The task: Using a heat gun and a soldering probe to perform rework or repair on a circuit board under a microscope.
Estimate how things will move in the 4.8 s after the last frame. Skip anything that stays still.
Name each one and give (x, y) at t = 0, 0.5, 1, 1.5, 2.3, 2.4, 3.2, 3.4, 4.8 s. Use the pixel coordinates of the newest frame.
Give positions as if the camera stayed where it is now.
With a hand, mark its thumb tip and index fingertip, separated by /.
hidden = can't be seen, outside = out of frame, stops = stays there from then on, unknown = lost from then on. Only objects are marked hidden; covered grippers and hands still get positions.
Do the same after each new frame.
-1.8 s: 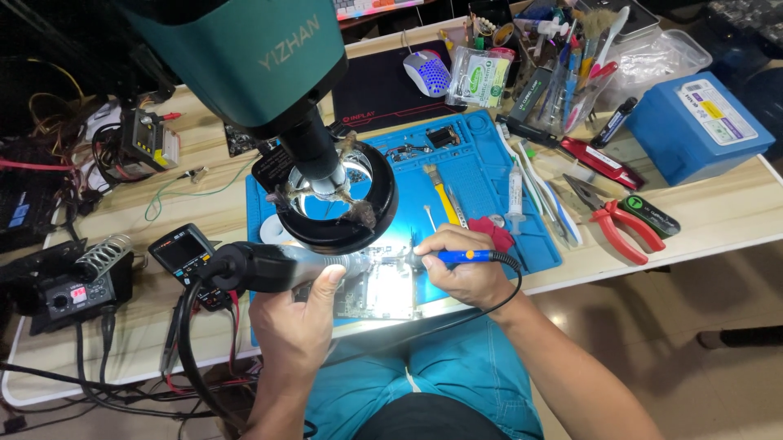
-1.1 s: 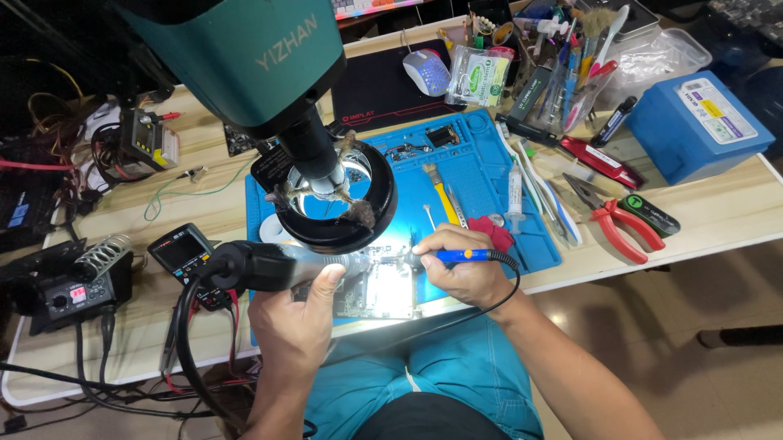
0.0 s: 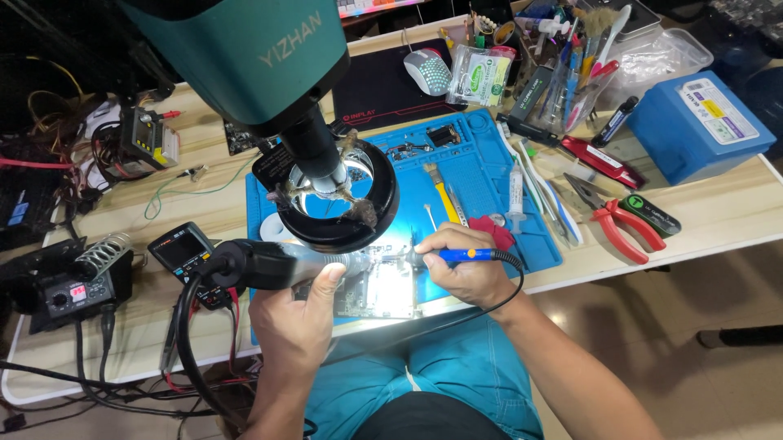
left hand: (336, 268)/(320, 261) (335, 269)/(323, 263) (335, 268)/(321, 261) (335, 268)/(322, 263) (335, 268)/(318, 259) (336, 268)/(316, 260) (336, 259)/(307, 254) (333, 256)/(305, 251) (330, 267)/(310, 264)

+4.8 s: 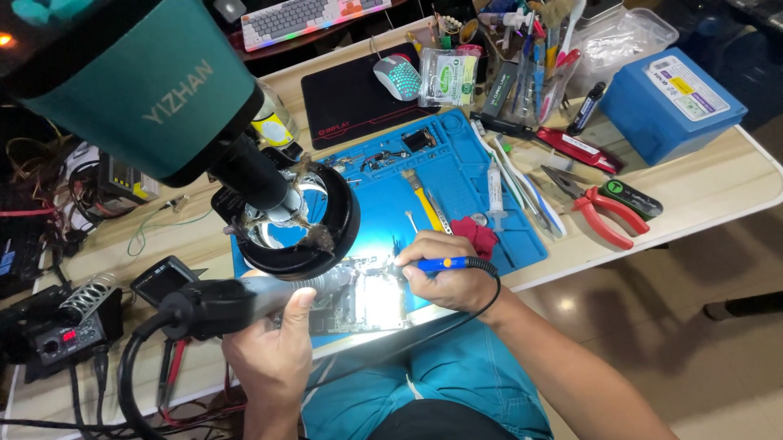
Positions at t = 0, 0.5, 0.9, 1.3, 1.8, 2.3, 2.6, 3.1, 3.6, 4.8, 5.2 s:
black and grey heat gun: (245, 303) (238, 307) (228, 310) (222, 317) (227, 309) stops
left hand: (308, 291)/(289, 290) (304, 291)/(281, 286) (298, 293)/(272, 285) (296, 298)/(271, 290) (299, 293)/(282, 295) (300, 292)/(277, 285) stops

